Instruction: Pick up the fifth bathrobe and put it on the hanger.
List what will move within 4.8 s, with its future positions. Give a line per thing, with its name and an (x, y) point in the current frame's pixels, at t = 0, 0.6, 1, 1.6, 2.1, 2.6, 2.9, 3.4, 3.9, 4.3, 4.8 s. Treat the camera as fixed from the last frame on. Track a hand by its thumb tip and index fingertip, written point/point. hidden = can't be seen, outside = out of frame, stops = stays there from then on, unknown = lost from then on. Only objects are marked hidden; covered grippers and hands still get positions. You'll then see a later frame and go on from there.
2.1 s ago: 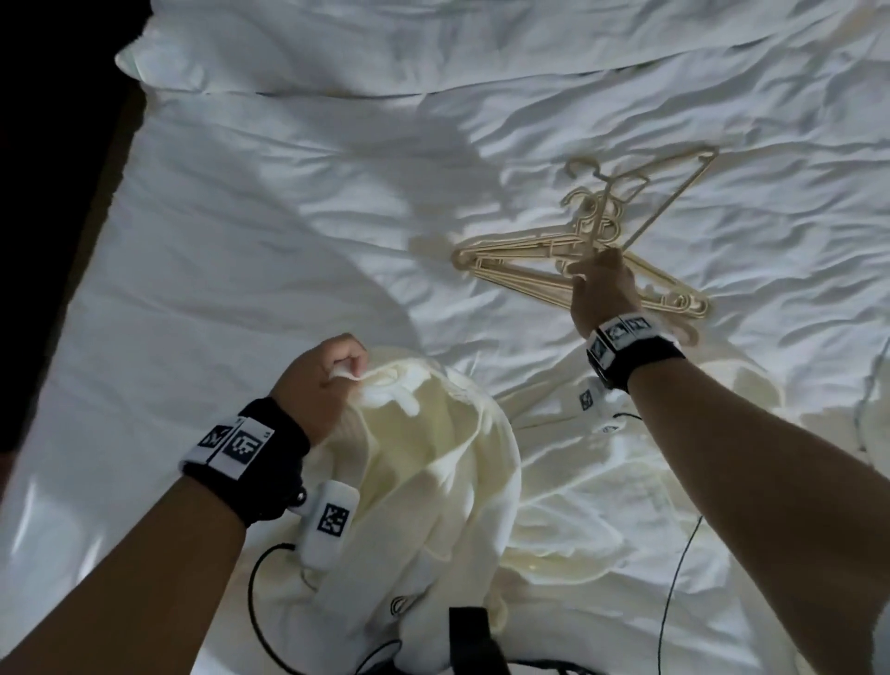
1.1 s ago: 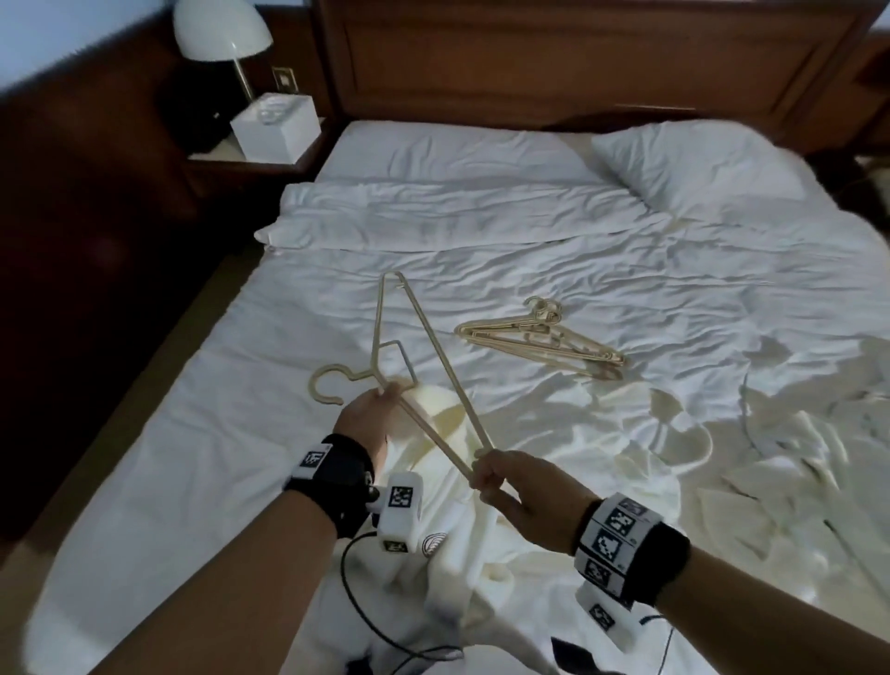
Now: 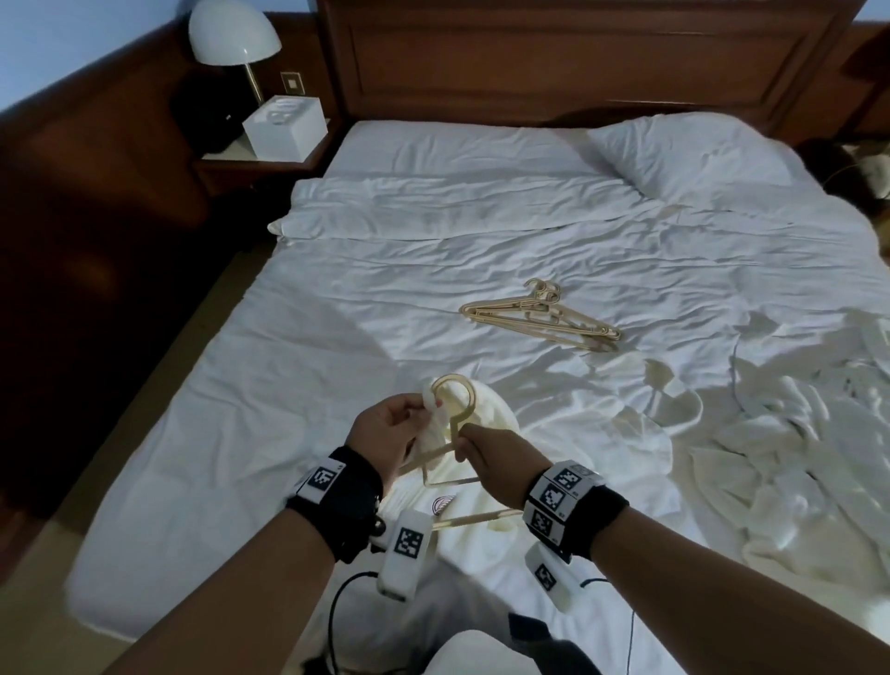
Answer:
white bathrobe with belt: (480, 515) (483, 518) (486, 534) (477, 547) (477, 534) (473, 514) (475, 483) (444, 450) (487, 491) (541, 475) (355, 549)
beige plastic hanger: (452, 473) (446, 497) (443, 511) (441, 515) (442, 486) (447, 463) (429, 429) (389, 370) (437, 414) (529, 354) (85, 292)
left hand: (426, 419)/(437, 408) (427, 411)/(424, 397) (404, 431)/(428, 411) (423, 479)/(428, 477) (422, 479)/(424, 460) (417, 463)/(417, 451) (396, 429)/(400, 417) (365, 372)/(359, 355) (383, 411)/(389, 378) (367, 409)/(356, 411) outside
right hand: (461, 439)/(460, 457) (449, 460)/(450, 473) (454, 476)/(457, 489) (442, 473)/(442, 479) (469, 453)/(456, 451) (492, 438)/(482, 423) (547, 394)/(542, 382) (485, 454)/(489, 434) (473, 396)/(496, 369) (557, 342)/(573, 331) (85, 260)/(188, 223)

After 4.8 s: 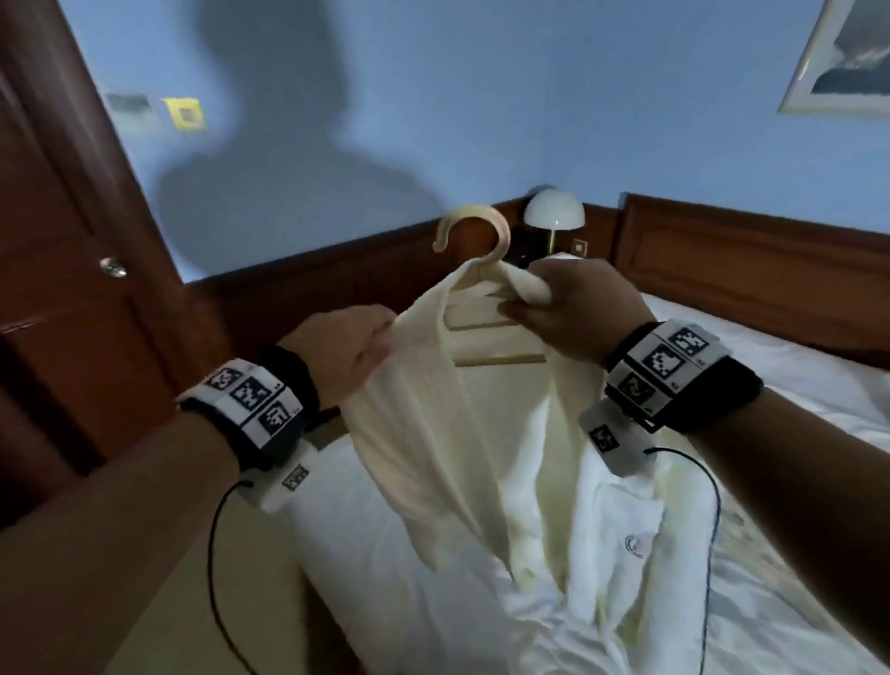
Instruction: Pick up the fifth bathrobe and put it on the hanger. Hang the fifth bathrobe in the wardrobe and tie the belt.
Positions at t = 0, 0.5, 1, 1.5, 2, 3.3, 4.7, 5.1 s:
white bathrobe with belt: (508, 459) outside outside outside hidden hidden hidden hidden
beige plastic hanger: (487, 313) outside hidden hidden hidden hidden hidden hidden
left hand: (395, 333)/(388, 324) outside unknown
right hand: (497, 305)/(526, 306) outside outside unknown

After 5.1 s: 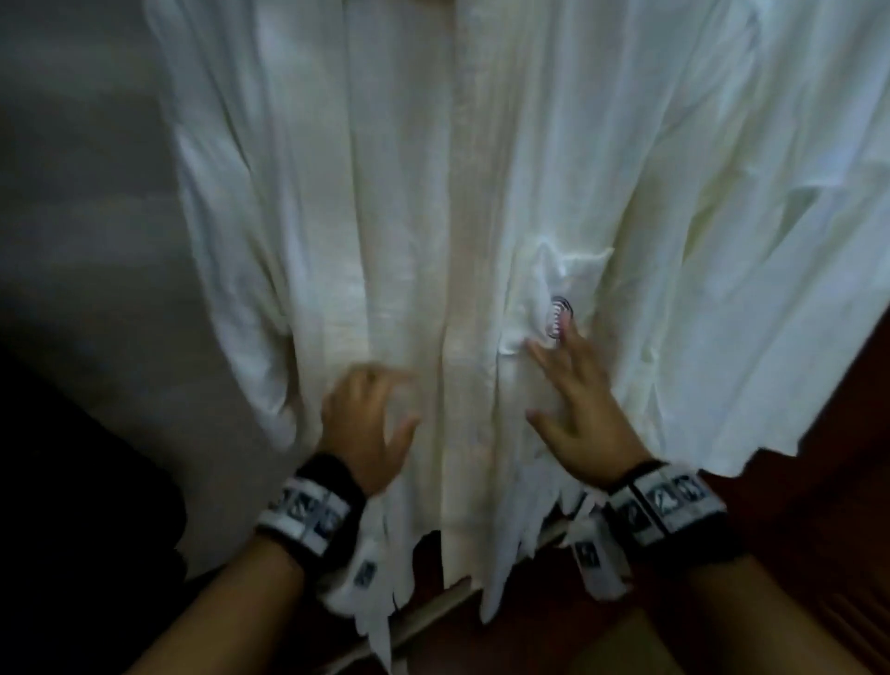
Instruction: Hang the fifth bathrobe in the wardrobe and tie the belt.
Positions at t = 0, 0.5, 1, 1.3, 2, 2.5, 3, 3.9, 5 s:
white bathrobe with belt: (424, 278) (463, 318) (422, 342) (413, 344) (439, 336) (433, 315) (438, 346) (465, 357) (433, 330)
left hand: (421, 423)/(414, 390) (551, 468)/(483, 407) (442, 451)/(437, 452) (419, 462)/(412, 461) (423, 527)/(405, 492) (393, 429)/(375, 431) (377, 501)/(340, 448) (396, 470)/(393, 460) (233, 420)/(218, 423)
right hand: (527, 408)/(532, 344) (550, 454)/(525, 420) (505, 471)/(495, 431) (490, 478)/(484, 468) (506, 412)/(500, 393) (467, 490)/(476, 446) (463, 513)/(463, 520) (511, 504)/(512, 507) (558, 432)/(558, 437)

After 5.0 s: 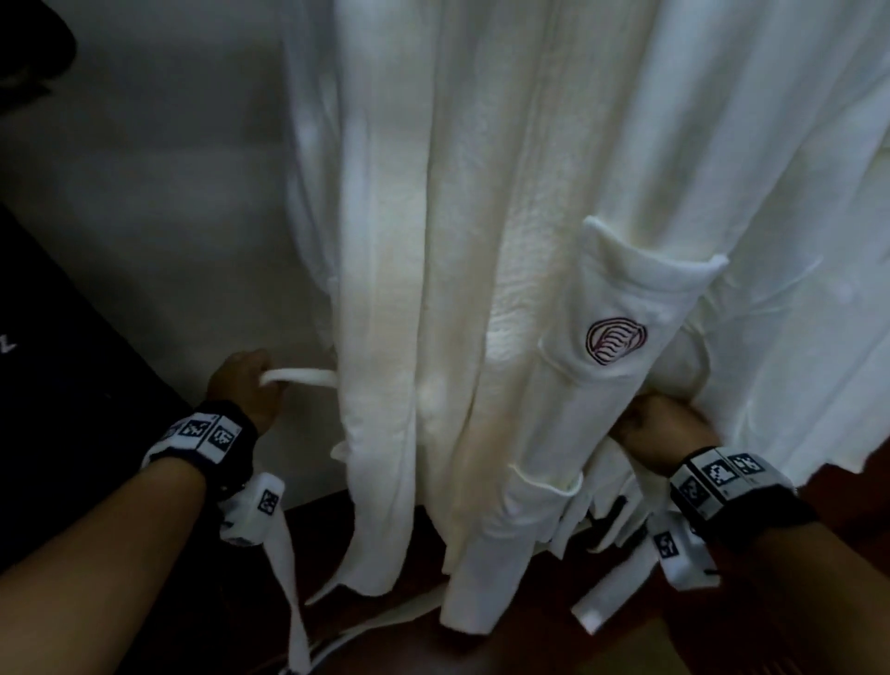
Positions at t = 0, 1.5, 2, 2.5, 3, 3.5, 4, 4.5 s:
white bathrobe with belt: (487, 306) (487, 329) (483, 326) (485, 333) (488, 334) (449, 345) (448, 339) (472, 340)
left hand: (283, 379)/(268, 381) (400, 461)/(418, 449) (465, 476)/(446, 505) (478, 526)/(473, 520) (463, 475)/(465, 463) (396, 495)/(404, 495) (370, 521)/(374, 509) (399, 519)/(403, 510)
right hand: (609, 421)/(607, 426) (470, 554)/(463, 545) (458, 545)/(452, 537) (489, 499)/(495, 460) (496, 540)/(513, 433) (489, 278)/(464, 180) (426, 488)/(421, 490) (438, 478)/(455, 478)

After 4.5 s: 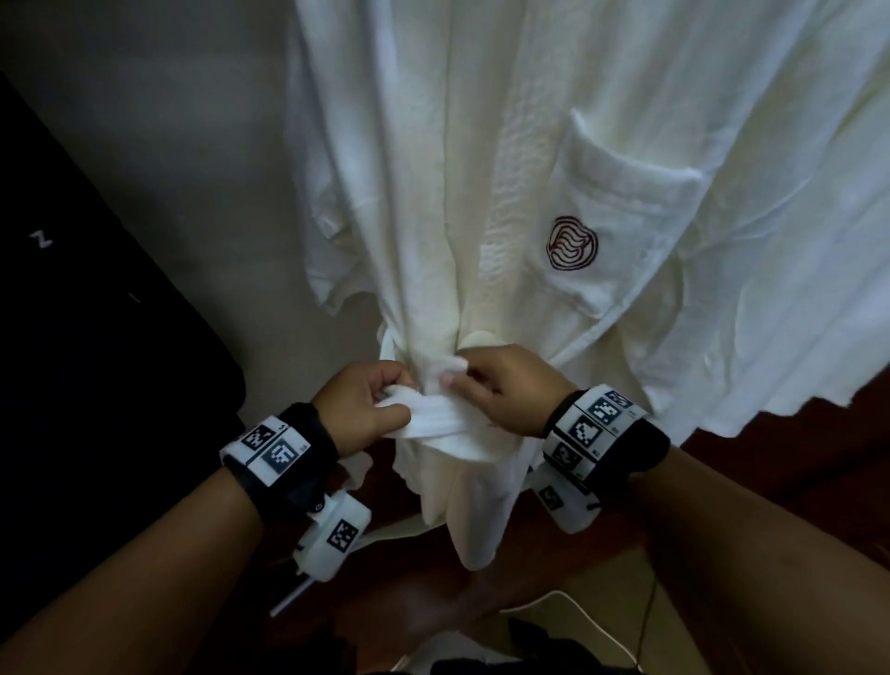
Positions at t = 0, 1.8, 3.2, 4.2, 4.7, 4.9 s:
white bathrobe with belt: (480, 250) (522, 241) outside outside outside outside
left hand: (405, 411)/(409, 406) (533, 390)/(542, 388) unknown
right hand: (442, 378)/(458, 382) (521, 415)/(528, 403) outside outside unknown

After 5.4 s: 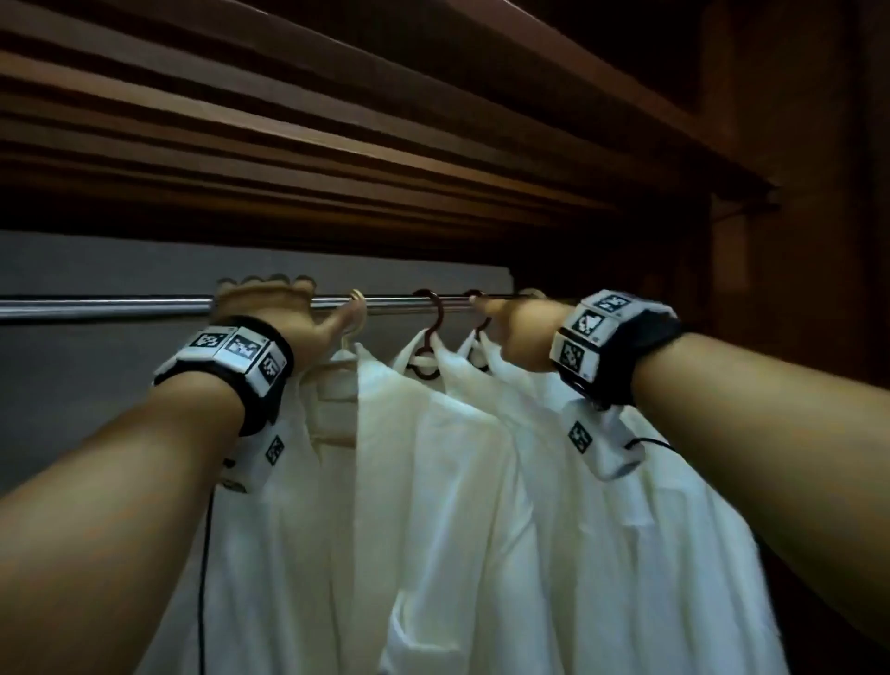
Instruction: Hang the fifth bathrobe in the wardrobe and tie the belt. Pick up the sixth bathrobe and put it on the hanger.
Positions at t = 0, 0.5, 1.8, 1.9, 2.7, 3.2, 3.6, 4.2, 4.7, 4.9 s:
white bathrobe with belt: (369, 522) (594, 636) hidden hidden hidden hidden hidden hidden hidden hidden
left hand: (369, 308)/(307, 311) outside unknown

